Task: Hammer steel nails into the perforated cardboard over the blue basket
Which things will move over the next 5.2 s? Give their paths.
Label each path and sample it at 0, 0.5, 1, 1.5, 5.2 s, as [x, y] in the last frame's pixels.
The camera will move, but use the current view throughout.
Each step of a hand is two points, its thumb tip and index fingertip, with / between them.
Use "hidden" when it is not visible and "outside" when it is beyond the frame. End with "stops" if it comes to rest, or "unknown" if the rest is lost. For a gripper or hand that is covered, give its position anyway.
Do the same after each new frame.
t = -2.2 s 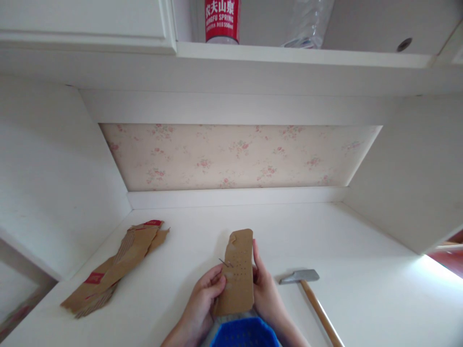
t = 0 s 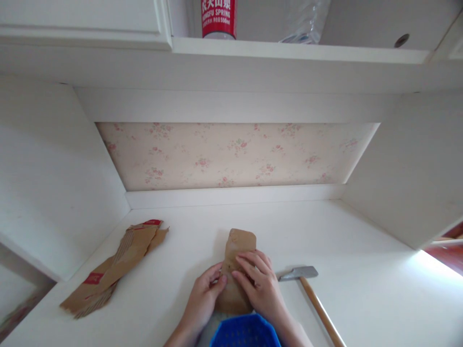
perforated cardboard piece: [237, 270] [238, 269] [217, 253] [222, 256] outside
steel nail: [224, 273] [252, 262] [246, 253] [242, 259] [243, 276]
left hand: [229, 274]/[231, 262] [229, 274]/[231, 262] [213, 264]/[213, 251] [216, 266]/[215, 255] outside
right hand: [240, 271]/[234, 261] [234, 275]/[226, 273] [257, 262]/[247, 256] [260, 273]/[243, 262] outside

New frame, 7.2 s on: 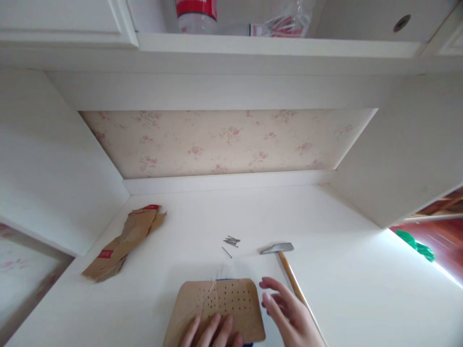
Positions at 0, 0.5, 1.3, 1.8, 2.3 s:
steel nail: [227, 253] [224, 250] [236, 313] [231, 314] hidden
right hand: [264, 293]/[259, 282] [229, 257]/[231, 258] [247, 313]/[238, 321] [245, 314]/[235, 320] [235, 320]/[232, 330]

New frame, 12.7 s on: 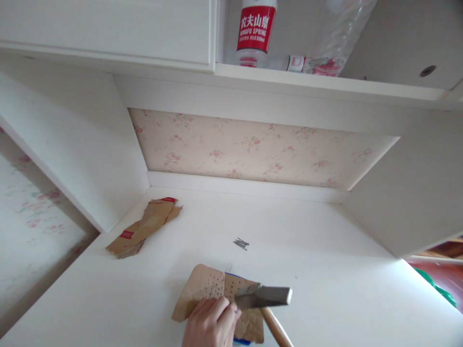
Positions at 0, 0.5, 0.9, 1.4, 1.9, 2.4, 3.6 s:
perforated cardboard piece: [218, 299] [219, 297] [218, 296] [219, 297] [225, 289] [225, 282] [229, 284]
steel nail: hidden [235, 308] [229, 306] [231, 303] [221, 287] [217, 278] [220, 281]
left hand: [230, 309]/[231, 323] [235, 310]/[238, 306] [232, 306]/[235, 313] [235, 321]/[231, 297] [220, 284]/[223, 277] [217, 270]/[215, 264] [223, 272]/[219, 266]

